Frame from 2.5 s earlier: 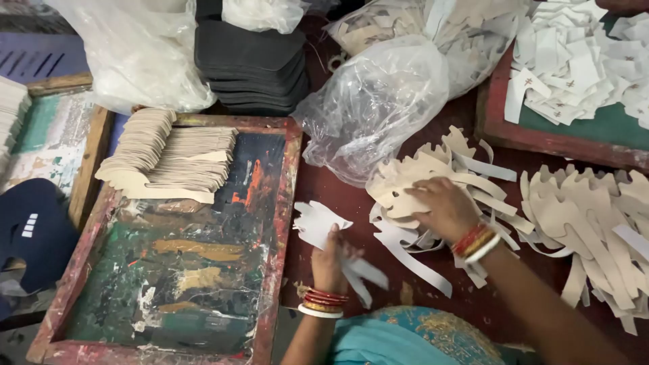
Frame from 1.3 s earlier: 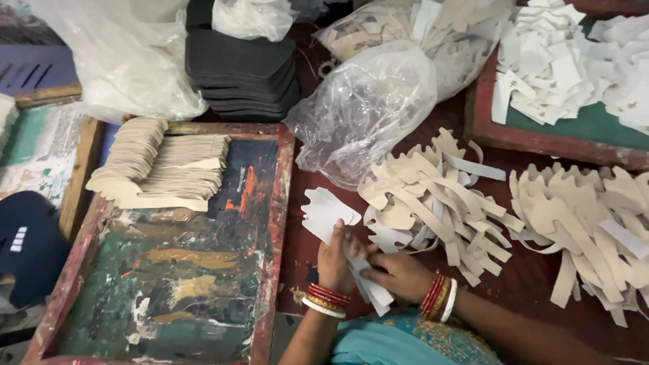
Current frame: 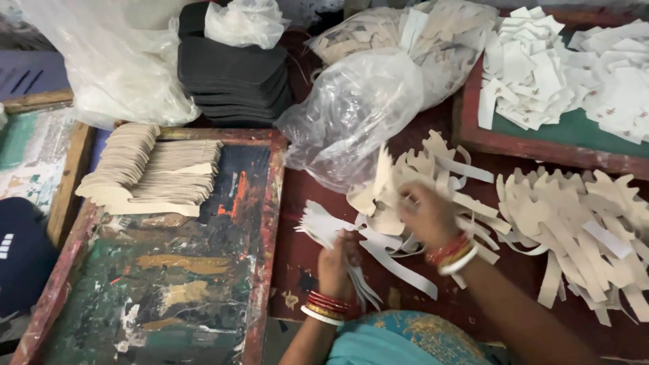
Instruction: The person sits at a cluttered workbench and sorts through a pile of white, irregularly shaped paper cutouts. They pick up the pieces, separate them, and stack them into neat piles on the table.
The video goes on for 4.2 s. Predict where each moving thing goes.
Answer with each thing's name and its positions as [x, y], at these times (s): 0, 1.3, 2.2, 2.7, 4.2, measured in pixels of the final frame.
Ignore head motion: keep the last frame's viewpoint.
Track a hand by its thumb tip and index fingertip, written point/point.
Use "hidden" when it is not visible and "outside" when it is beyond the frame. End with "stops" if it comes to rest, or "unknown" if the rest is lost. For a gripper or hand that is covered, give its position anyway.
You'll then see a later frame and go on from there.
bunch of white cutouts: [330, 233] [332, 234] [305, 243] [292, 239] [318, 240]
crumpled clear plastic bag: [353, 114] [353, 114] [345, 89] stops
left hand: [341, 233]/[352, 239] [346, 232]/[351, 243] [317, 244]/[322, 256] [301, 238]/[308, 250] [331, 240]/[343, 245]
right hand: [396, 204]/[399, 196] [425, 197]/[431, 192] [309, 152]/[311, 124] [396, 154]/[394, 152] [366, 280]/[358, 275]

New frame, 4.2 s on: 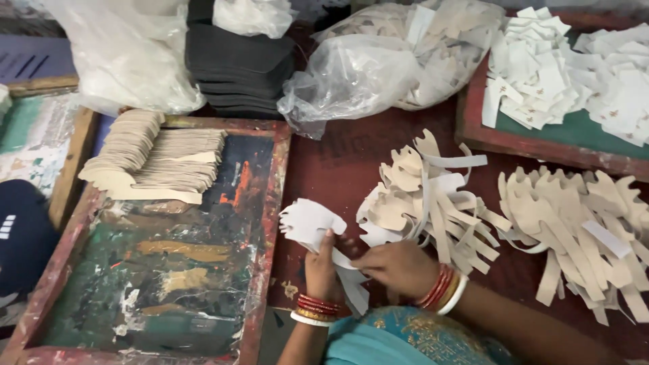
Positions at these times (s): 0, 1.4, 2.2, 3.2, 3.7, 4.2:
bunch of white cutouts: [316, 231] [332, 228] [349, 236] [347, 223] [332, 231] [282, 253]
single beige cutout: hidden hidden hidden hidden [351, 178] [295, 223]
single white cutout: [377, 235] [372, 271] hidden hidden hidden hidden
left hand: [329, 231]/[341, 236] [347, 232]/[358, 242] [366, 256]/[368, 257] [365, 235]/[369, 237] [353, 235]/[360, 236] [302, 254]/[317, 252]
right hand: [363, 272]/[355, 266] [372, 273]/[378, 281] [359, 217]/[357, 207] [373, 223]/[369, 222] [375, 213]/[366, 203] [326, 241]/[315, 232]

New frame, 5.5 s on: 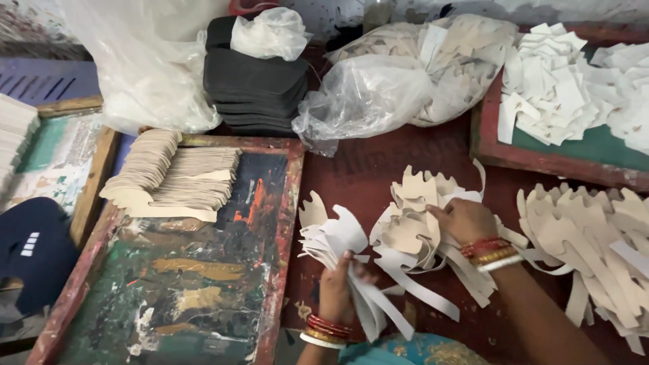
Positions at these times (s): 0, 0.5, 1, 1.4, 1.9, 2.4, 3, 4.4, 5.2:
bunch of white cutouts: [337, 243] [358, 233] [334, 239] [336, 241] [360, 238] [334, 244] [313, 252] [313, 253] [338, 249]
left hand: [349, 253]/[356, 263] [365, 245]/[380, 252] [350, 245]/[355, 258] [351, 245]/[356, 256] [379, 248]/[389, 252] [354, 257]/[356, 256] [331, 262]/[337, 260] [336, 265]/[342, 260] [352, 270]/[362, 257]
right hand: [429, 209]/[442, 216] [376, 254]/[374, 244] [433, 193]/[437, 184] [421, 241]/[428, 229] [388, 260]/[381, 251] [439, 220]/[445, 214] [404, 284]/[402, 279] [431, 237]/[434, 236] [369, 303]/[360, 262]

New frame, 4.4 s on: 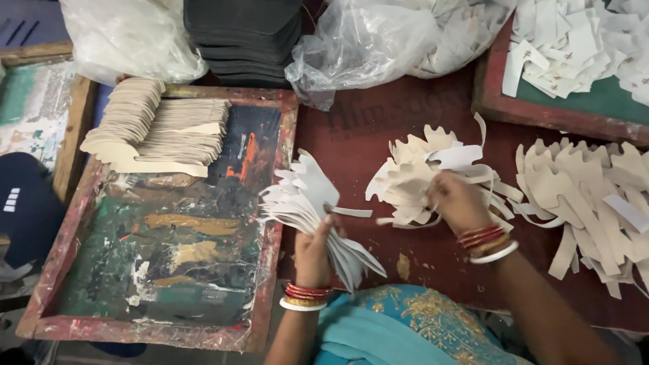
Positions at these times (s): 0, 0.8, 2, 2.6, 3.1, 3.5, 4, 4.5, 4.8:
bunch of white cutouts: [304, 206] [331, 201] [317, 208] [327, 201] [349, 197] [338, 199] [350, 200] [360, 194] [311, 193]
left hand: [329, 217]/[334, 213] [345, 221]/[355, 210] [335, 222]/[341, 217] [346, 215]/[352, 217] [366, 217]/[373, 210] [361, 220]/[361, 205] [373, 226]/[375, 205] [374, 220]/[376, 205] [328, 207]/[335, 200]
right hand: [426, 189]/[429, 187] [361, 253]/[353, 214] [440, 179]/[447, 174] [464, 181]/[470, 180] [401, 203]/[393, 184] [368, 228]/[369, 197] [365, 209]/[363, 177] [369, 185]/[377, 177] [365, 233]/[363, 224]

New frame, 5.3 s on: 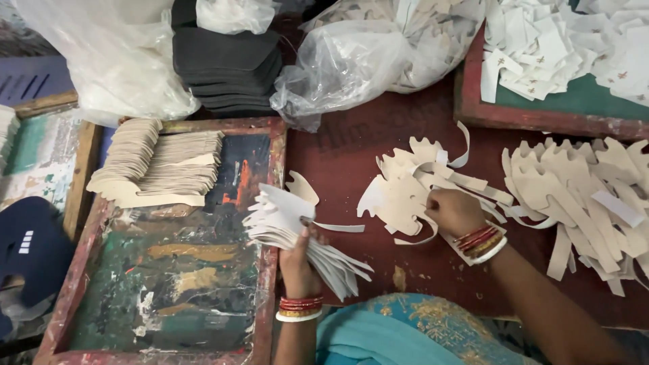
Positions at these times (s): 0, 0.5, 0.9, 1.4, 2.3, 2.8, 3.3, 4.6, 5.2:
bunch of white cutouts: [284, 223] [298, 223] [305, 222] [305, 218] [321, 218] [325, 215] [322, 210] [353, 184] [335, 190]
left hand: [303, 231]/[304, 224] [324, 232]/[325, 228] [332, 232]/[334, 230] [336, 229]/[336, 225] [345, 230]/[345, 225] [347, 230]/[350, 220] [347, 229]/[347, 223] [372, 218]/[365, 201] [359, 217]/[354, 211]
right hand: [425, 212]/[431, 208] [433, 232]/[440, 225] [429, 228]/[439, 221] [425, 205]/[436, 196] [410, 183]/[391, 178] [358, 239]/[355, 228] [444, 194]/[446, 188] [397, 186]/[391, 172] unknown

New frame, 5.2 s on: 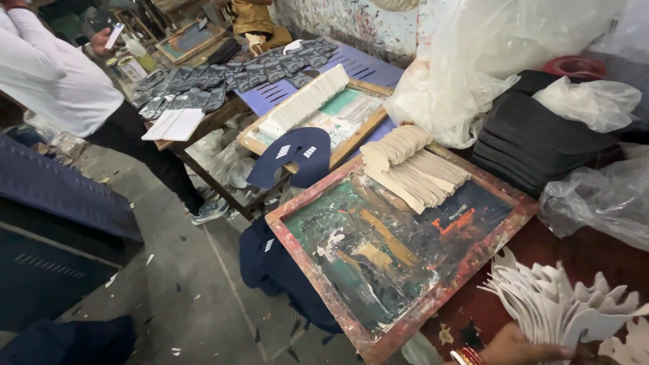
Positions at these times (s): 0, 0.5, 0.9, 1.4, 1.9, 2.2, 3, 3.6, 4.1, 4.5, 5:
bunch of white cutouts: [553, 309] [510, 285] [518, 293] [524, 302] [524, 299] [536, 306] [539, 320] [522, 294] [536, 306] [528, 310] [527, 302]
left hand: [562, 356]/[557, 347] [534, 319]/[538, 310] [541, 329]/[543, 322] [550, 343]/[554, 335] [542, 334]/[545, 328] [553, 348]/[558, 344] outside/[557, 355] [542, 331]/[543, 321] [554, 345]/[556, 333] [548, 347]/[549, 335] [546, 337]/[547, 317]

